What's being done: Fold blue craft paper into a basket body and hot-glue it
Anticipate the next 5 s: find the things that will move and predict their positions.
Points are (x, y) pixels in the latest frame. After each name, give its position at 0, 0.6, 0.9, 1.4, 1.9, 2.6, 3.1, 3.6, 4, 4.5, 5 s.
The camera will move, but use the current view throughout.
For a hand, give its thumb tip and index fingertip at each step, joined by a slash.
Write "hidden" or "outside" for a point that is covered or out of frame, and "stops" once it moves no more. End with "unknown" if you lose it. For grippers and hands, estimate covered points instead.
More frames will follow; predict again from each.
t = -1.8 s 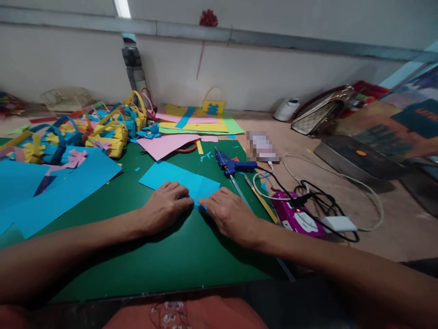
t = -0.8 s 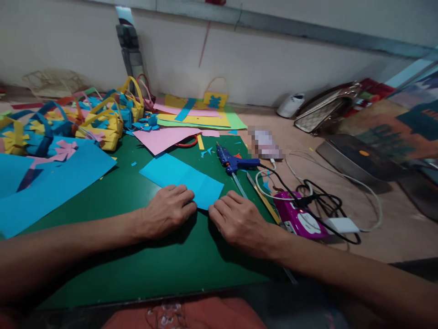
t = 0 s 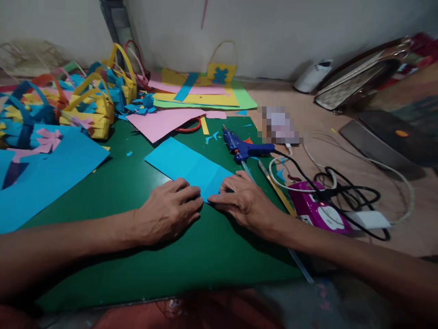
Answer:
left hand: (199, 213)/(200, 205) (199, 215)/(201, 202) (197, 214)/(199, 203) (200, 222)/(206, 199) (200, 221)/(204, 200) (201, 221)/(204, 200) (200, 220)/(204, 200) (200, 217)/(200, 204) (204, 226)/(208, 199) (210, 235)/(208, 205) (215, 237)/(210, 207)
right hand: (213, 200)/(209, 207) (211, 188)/(216, 198) (210, 187)/(218, 193) (211, 186)/(218, 192) (211, 186)/(217, 192) (217, 181)/(222, 188) (216, 182)/(221, 185) (221, 197)/(216, 194) (222, 202)/(218, 199) (221, 205)/(221, 202) (226, 210)/(224, 207)

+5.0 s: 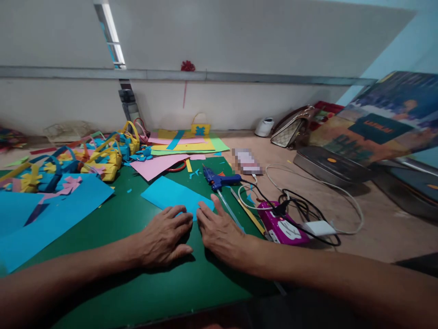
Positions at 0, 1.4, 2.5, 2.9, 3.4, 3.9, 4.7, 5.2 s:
folded blue paper strip: (178, 197) (162, 208) stops
left hand: (194, 253)/(192, 230) (195, 247)/(192, 229) (163, 225)/(178, 214) (164, 225)/(179, 215) (166, 226)/(183, 214) (166, 227)/(179, 215) (165, 228)/(183, 216) (167, 233)/(186, 229)
right hand: (206, 231)/(205, 230) (201, 216)/(203, 221) (192, 220)/(195, 226) (187, 224)/(189, 229) (198, 214)/(201, 219) (183, 225)/(185, 230) (188, 224)/(187, 227) (200, 218)/(201, 222)

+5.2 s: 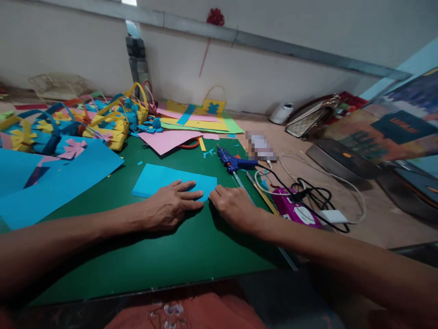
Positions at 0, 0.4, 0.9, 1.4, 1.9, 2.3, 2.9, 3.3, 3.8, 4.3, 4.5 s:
left hand: (184, 210)/(203, 208) (186, 210)/(202, 210) (186, 210)/(201, 209) (187, 211)/(202, 209) (183, 206)/(200, 190) (183, 208)/(201, 193) (185, 213)/(201, 206) (188, 212)/(200, 206) (189, 212)/(201, 207) (188, 219)/(207, 205) (197, 220)/(208, 197)
right hand: (219, 199)/(217, 202) (225, 190)/(224, 194) (220, 192)/(221, 196) (222, 192)/(220, 196) (210, 201)/(210, 206) (206, 210)/(205, 213) (218, 197)/(200, 189) (206, 193)/(209, 196) (211, 193)/(212, 199) (223, 192)/(222, 195) (221, 199)/(218, 200)

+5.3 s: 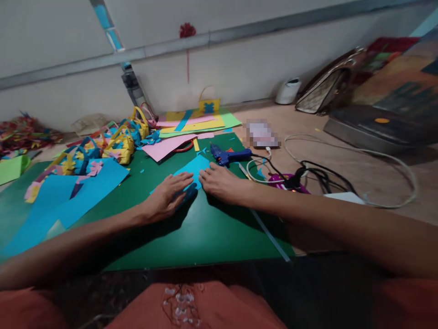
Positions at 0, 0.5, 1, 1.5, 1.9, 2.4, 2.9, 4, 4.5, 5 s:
folded blue paper strip: (183, 179) (178, 182) (176, 178) (171, 186) (170, 185) (171, 186) (174, 185) (184, 182) stops
left hand: (188, 193)/(196, 181) (186, 236)/(190, 205) (183, 222)/(191, 192) (168, 194)/(178, 190) (175, 215)/(179, 203) (172, 213)/(176, 215) (174, 215)/(177, 220) (184, 210)/(191, 214) (186, 205)/(194, 212) (184, 208)/(193, 213)
right hand: (207, 187)/(206, 186) (202, 185)/(204, 187) (201, 182)/(201, 183) (187, 210)/(187, 206) (180, 211)/(186, 211) (189, 213)/(182, 210) (199, 210)/(190, 208) unknown

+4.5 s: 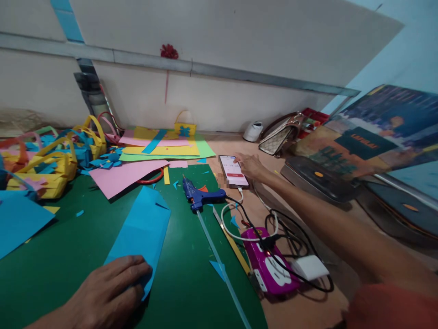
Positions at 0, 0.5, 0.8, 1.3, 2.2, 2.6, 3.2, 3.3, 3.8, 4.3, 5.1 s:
folded blue paper strip: (140, 235) (137, 237) (126, 244) (116, 244) (118, 240) (122, 233) (125, 231) stops
left hand: (134, 296)/(147, 292) (129, 303)/(145, 298) (112, 314)/(132, 303) (93, 324)/(109, 312) (93, 326)/(106, 319) (103, 290)/(100, 300) (108, 279)/(103, 290) (108, 279)/(103, 290) (107, 279)/(101, 290) (107, 277)/(102, 288) (107, 275)/(101, 281)

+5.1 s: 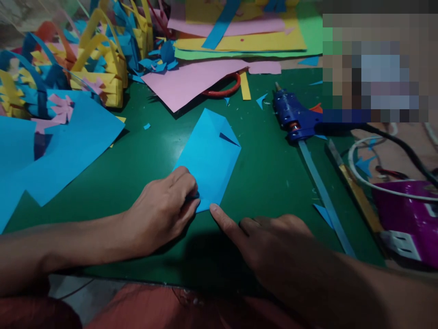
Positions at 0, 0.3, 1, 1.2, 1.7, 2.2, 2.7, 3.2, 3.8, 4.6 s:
folded blue paper strip: (207, 159) (206, 161) (203, 162) (202, 161) (201, 162) (198, 166) (196, 165) (197, 166) (196, 169) (193, 166)
left hand: (196, 197)/(191, 200) (193, 196)/(191, 202) (198, 230)/(206, 207) (205, 241)/(207, 207) (210, 248)/(200, 215) (209, 240)/(198, 217) (209, 239)/(209, 209) (209, 238)/(207, 214) (200, 240)/(201, 216) (202, 235)/(199, 213)
right hand: (244, 234)/(213, 208) (244, 236)/(213, 209) (241, 233)/(213, 205) (237, 233)/(212, 206) (247, 228)/(210, 201) (247, 228)/(215, 202) (252, 226)/(221, 199) (245, 231)/(220, 204) (232, 203)/(238, 201) (222, 217)/(230, 221)

